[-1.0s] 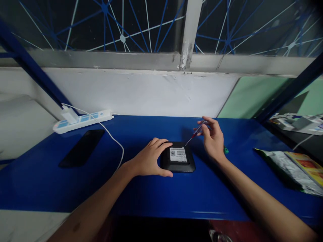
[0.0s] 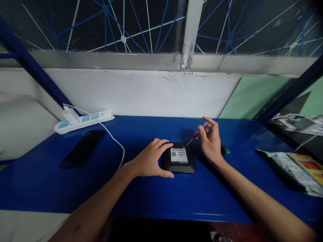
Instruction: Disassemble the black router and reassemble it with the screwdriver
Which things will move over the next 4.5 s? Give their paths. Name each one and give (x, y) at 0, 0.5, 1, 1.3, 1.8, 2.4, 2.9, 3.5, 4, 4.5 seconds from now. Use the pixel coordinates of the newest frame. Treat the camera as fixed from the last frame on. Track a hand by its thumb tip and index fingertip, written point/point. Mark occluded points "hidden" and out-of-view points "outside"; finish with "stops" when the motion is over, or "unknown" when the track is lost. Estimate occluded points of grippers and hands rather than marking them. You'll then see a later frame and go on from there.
small screwdriver with clear purple and red handle: (197, 134) (197, 133) (197, 134) (197, 134) (197, 134) (196, 134) (196, 139) (194, 141) stops
left hand: (173, 180)/(173, 145) (173, 180)/(174, 145) (172, 179)/(174, 145) (171, 179)/(174, 145) (172, 179)/(175, 145) (173, 180)/(174, 145) (170, 173)/(171, 142) stops
right hand: (199, 127)/(203, 118) (203, 126)/(203, 119) (204, 126)/(203, 119) (202, 125)/(202, 120) (204, 125)/(203, 120) (202, 126)/(203, 119) (198, 129)/(199, 121) (196, 132)/(196, 124) stops

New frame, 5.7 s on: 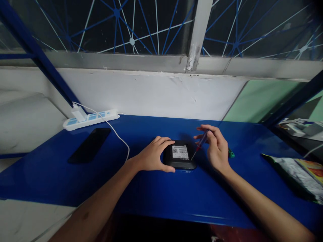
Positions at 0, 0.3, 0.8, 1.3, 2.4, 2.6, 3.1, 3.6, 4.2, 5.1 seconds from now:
small screwdriver with clear purple and red handle: (200, 143) (200, 144) (200, 144) (200, 144) (201, 140) (193, 143) (191, 146) stops
black router cover with white label: (180, 153) (180, 154) (180, 154) (180, 154) (182, 155) (187, 159) stops
black router body with green circuit board: (181, 166) (181, 167) (181, 167) (181, 167) (183, 168) (188, 172) stops
left hand: (172, 173)/(176, 142) (173, 174)/(175, 143) (173, 174)/(175, 143) (174, 174)/(175, 143) (177, 175)/(177, 144) (183, 181)/(181, 147) stops
right hand: (209, 132)/(201, 128) (205, 131)/(203, 126) (205, 131)/(201, 129) (209, 131)/(203, 126) (205, 130)/(207, 121) (197, 135)/(199, 127) (194, 139)/(196, 130) (195, 139)/(195, 132) (199, 136)/(195, 130) (196, 137)/(195, 129)

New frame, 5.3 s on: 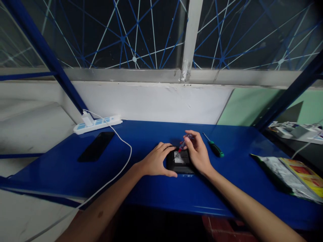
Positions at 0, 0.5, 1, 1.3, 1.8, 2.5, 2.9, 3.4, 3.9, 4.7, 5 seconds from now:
small screwdriver with clear purple and red handle: (182, 146) (182, 146) (182, 147) (182, 146) (182, 146) (189, 140) (197, 149) (195, 150) (192, 151) stops
screwdriver with green and black handle: (214, 147) (214, 147) (214, 147) (214, 147) (214, 147) (214, 147) (214, 147) (214, 147) (214, 148) (208, 143) (207, 148)
left hand: (176, 179)/(176, 149) (177, 179)/(176, 148) (176, 179)/(176, 149) (177, 179)/(176, 148) (177, 179)/(176, 148) (176, 178)/(176, 148) (175, 177)/(175, 148) (175, 177)/(175, 147) (175, 177)/(175, 147) (173, 175)/(175, 147) (172, 174)/(174, 147)
right hand: (186, 138)/(185, 132) (186, 138)/(185, 132) (184, 138)/(183, 133) (187, 137)/(186, 132) (188, 138)/(186, 132) (193, 132)/(196, 126) (193, 137)/(192, 133) (191, 139)/(193, 136) (212, 150)/(218, 148) (217, 134)/(218, 128) (213, 137)/(213, 131)

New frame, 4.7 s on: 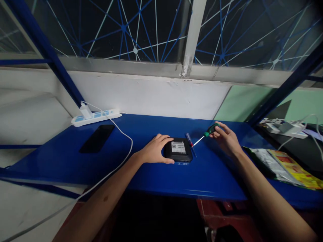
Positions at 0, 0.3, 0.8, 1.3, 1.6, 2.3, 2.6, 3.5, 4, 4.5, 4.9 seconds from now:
screwdriver with green and black handle: (208, 132) (209, 137) (209, 137) (211, 137) (217, 143) (225, 166) (223, 166) (218, 158) (214, 157) (213, 154) (214, 140)
left hand: (174, 164)/(175, 139) (172, 163)/(174, 139) (173, 163)/(174, 138) (173, 164)/(174, 139) (172, 163)/(174, 137) (171, 161)/(171, 136) (170, 160)/(171, 136) (170, 161)/(169, 134) stops
right hand: (215, 127)/(215, 122) (211, 130)/(210, 125) (212, 131)/(211, 126) (213, 134)/(215, 125) (217, 141)/(220, 131) (221, 171)/(221, 167) (218, 172)/(217, 167) (218, 163)/(211, 156) (217, 161)/(211, 156) (219, 158)/(213, 152) (217, 144)/(219, 143)

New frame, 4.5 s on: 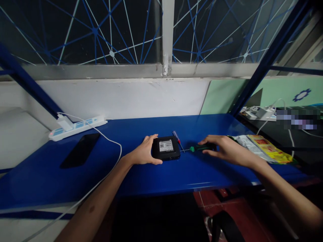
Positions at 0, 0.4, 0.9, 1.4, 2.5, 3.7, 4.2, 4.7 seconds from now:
screwdriver with green and black handle: (197, 148) (200, 135) (181, 126) stops
black router body with green circuit board: (168, 157) (168, 157) (168, 157) (168, 157) (166, 158) (166, 157) (166, 157) (136, 149)
right hand: (204, 151)/(200, 146) (203, 138)/(206, 136) (192, 131)/(197, 126) (166, 137)/(173, 138) (174, 165)/(166, 134) (173, 163)/(166, 134) (173, 164)/(166, 133) (175, 155)/(170, 125)

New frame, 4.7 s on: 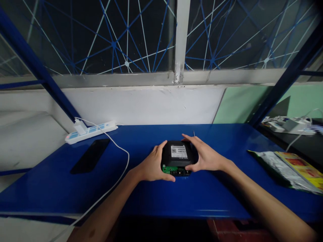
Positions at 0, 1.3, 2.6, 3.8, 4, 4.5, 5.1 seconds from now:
small screwdriver with clear purple and red handle: (190, 153) (190, 153) (190, 153) (190, 153) (190, 153) (190, 153) (191, 145)
black router cover with white label: (179, 153) (178, 152) (176, 145) (175, 145) (176, 146) (164, 132) (181, 165)
left hand: (174, 181)/(166, 140) (171, 174)/(174, 138) (177, 161)/(173, 129) (170, 159)/(169, 129) (172, 163)/(174, 132) (162, 146)/(156, 120) (179, 187)/(181, 151)
right hand: (187, 170)/(182, 134) (187, 171)/(180, 135) (178, 168)/(180, 127) (180, 161)/(182, 128) (182, 164)/(182, 128) (184, 144)/(182, 143) (188, 141)/(188, 141)

